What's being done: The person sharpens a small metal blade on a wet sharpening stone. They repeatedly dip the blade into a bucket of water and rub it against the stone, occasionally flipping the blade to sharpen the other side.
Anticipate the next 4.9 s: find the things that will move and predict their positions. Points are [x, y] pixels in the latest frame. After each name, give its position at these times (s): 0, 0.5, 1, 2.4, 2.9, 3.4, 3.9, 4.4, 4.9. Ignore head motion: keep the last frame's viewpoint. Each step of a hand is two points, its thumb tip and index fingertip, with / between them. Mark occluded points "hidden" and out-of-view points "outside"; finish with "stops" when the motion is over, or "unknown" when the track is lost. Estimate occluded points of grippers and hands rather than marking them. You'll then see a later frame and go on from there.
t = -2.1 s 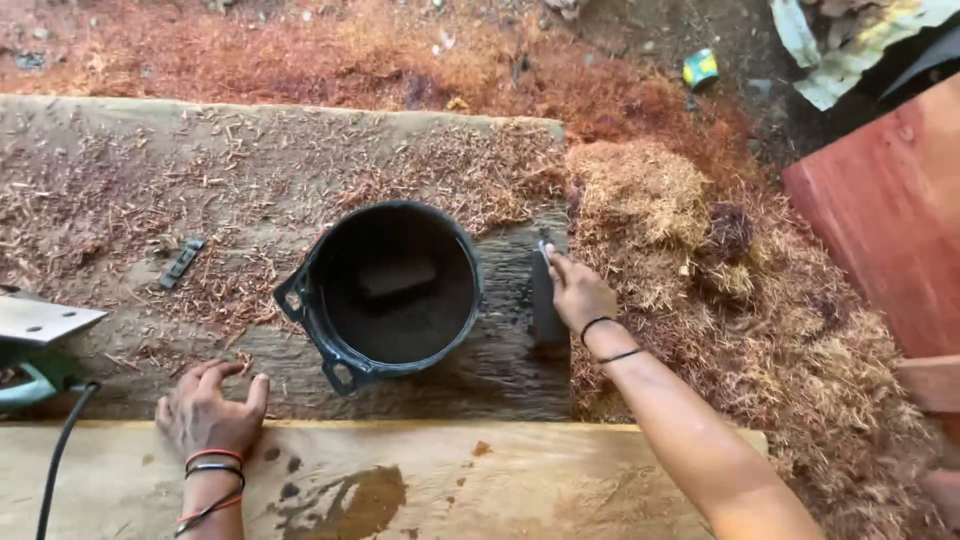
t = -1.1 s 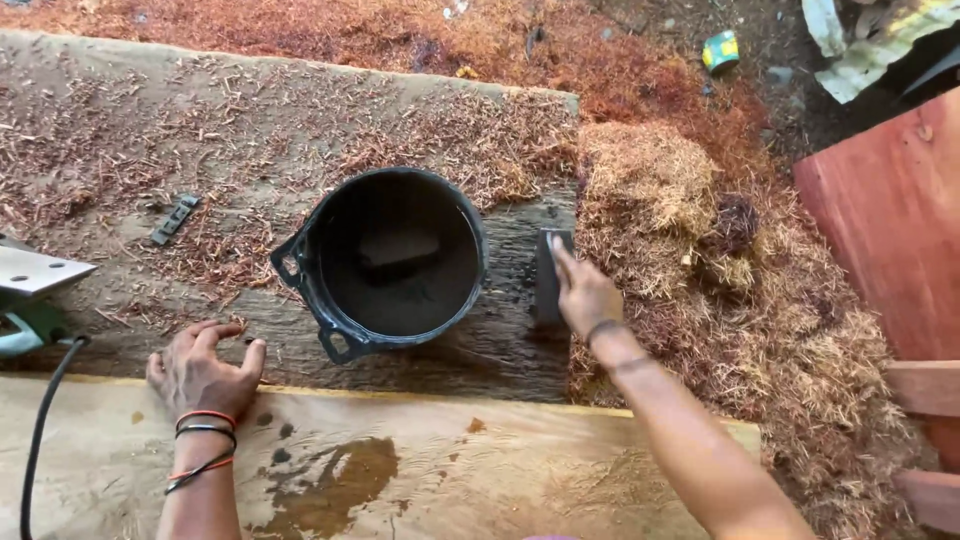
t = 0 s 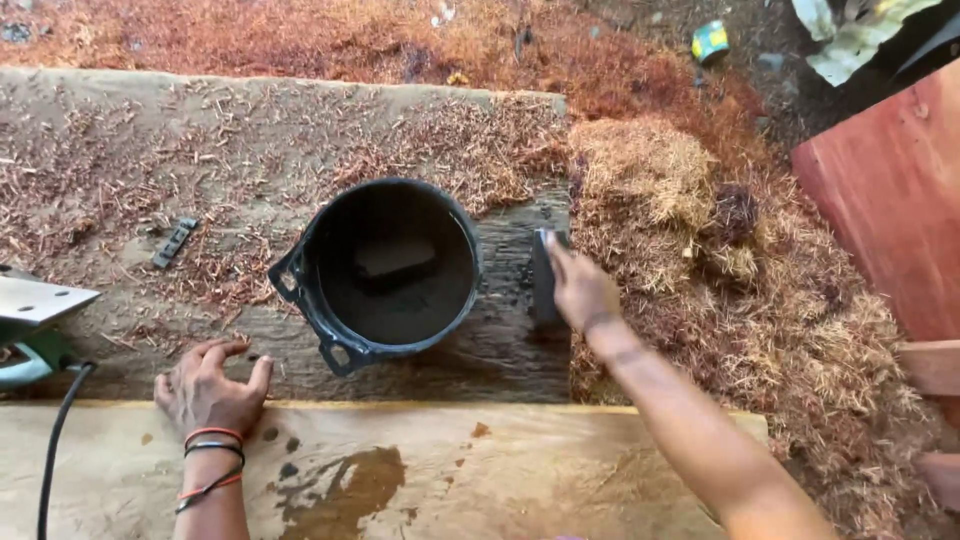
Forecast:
small metal blade: [546, 243] [549, 307] [546, 247] [549, 272] [545, 243] [549, 296] [554, 257] [551, 244] [547, 302]
right hand: [557, 275]/[549, 252] [561, 303]/[548, 280] [558, 269]/[550, 249] [559, 292]/[548, 265] [553, 268]/[548, 246] [558, 297]/[551, 271] [558, 276]/[551, 254] [560, 270]/[557, 246] [559, 300]/[551, 272]

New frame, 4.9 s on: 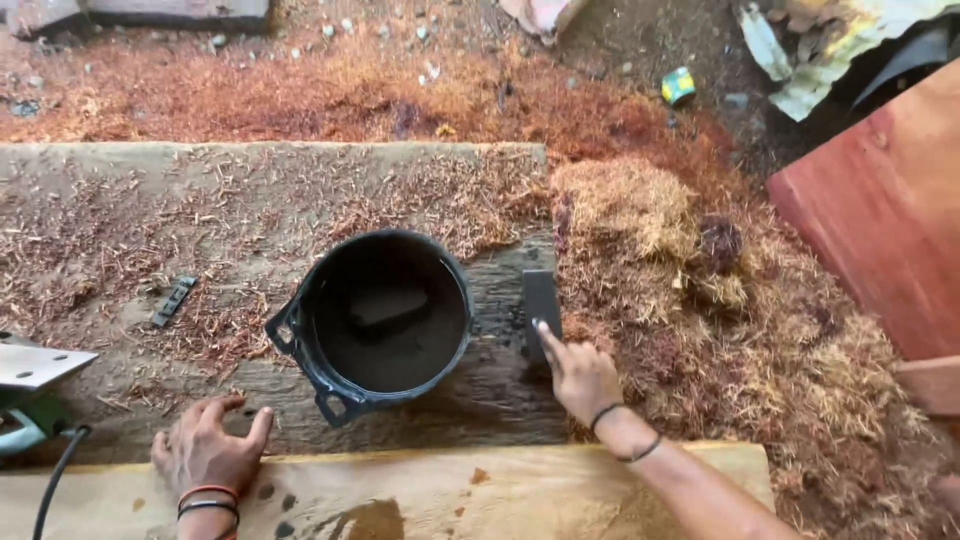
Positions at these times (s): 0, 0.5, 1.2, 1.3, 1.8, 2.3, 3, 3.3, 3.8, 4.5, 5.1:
small metal blade: [538, 332] [535, 277] [544, 305] [538, 275] [545, 321] [541, 288] [543, 320] [543, 320] [537, 279] [543, 309] [541, 294]
right hand: [549, 329]/[540, 302] [548, 304]/[538, 282] [552, 328]/[541, 304] [548, 294]/[542, 273] [553, 328]/[546, 303] [547, 314]/[543, 290] [548, 327]/[541, 301] [550, 326]/[544, 297] [547, 311]/[539, 283] [548, 325]/[541, 300] [549, 317]/[543, 291]

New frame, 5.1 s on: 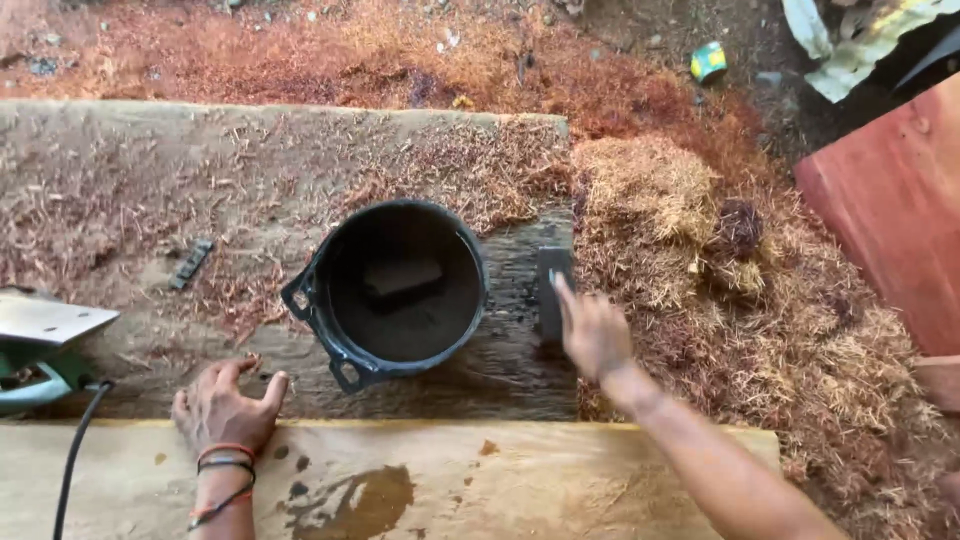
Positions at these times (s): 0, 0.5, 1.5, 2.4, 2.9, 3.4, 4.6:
small metal blade: [555, 282] [560, 312] [552, 311] [551, 258] [547, 274] [552, 312] [558, 265]
right hand: [563, 305]/[558, 279] [566, 316]/[560, 290] [563, 326]/[554, 297] [558, 280]/[551, 257] [560, 305]/[549, 276] [564, 318]/[551, 291] [568, 288]/[562, 262]

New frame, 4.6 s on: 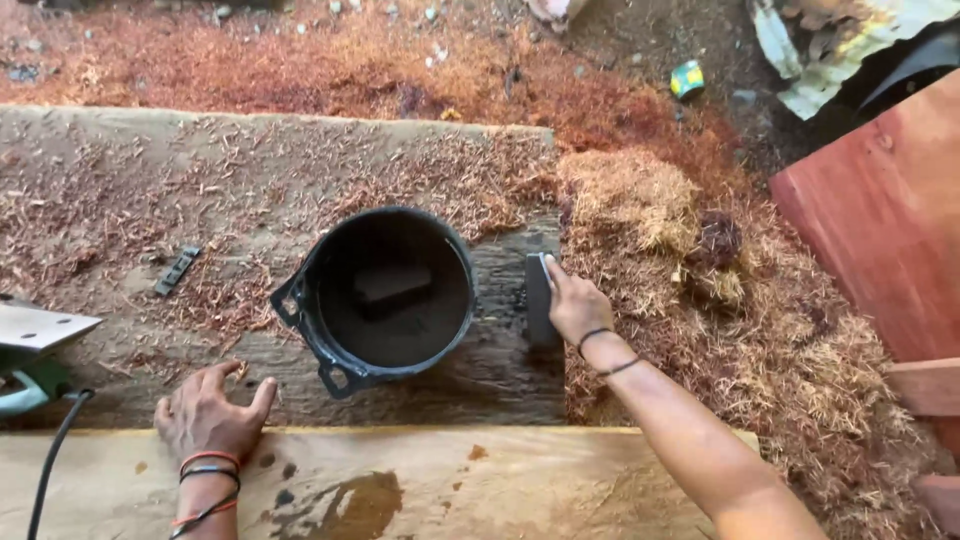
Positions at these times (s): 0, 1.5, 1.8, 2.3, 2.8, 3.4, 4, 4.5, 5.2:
small metal blade: [546, 267] [539, 259] [542, 268] [540, 272] [543, 322] [540, 269] [543, 271] [540, 261] [542, 260]
right hand: [555, 289]/[550, 264] [552, 281]/[544, 252] [554, 295]/[545, 264] [552, 301]/[546, 270] [561, 333]/[545, 298] [555, 304]/[545, 270] [562, 304]/[546, 270] [550, 280]/[543, 255] [555, 277]/[544, 249]

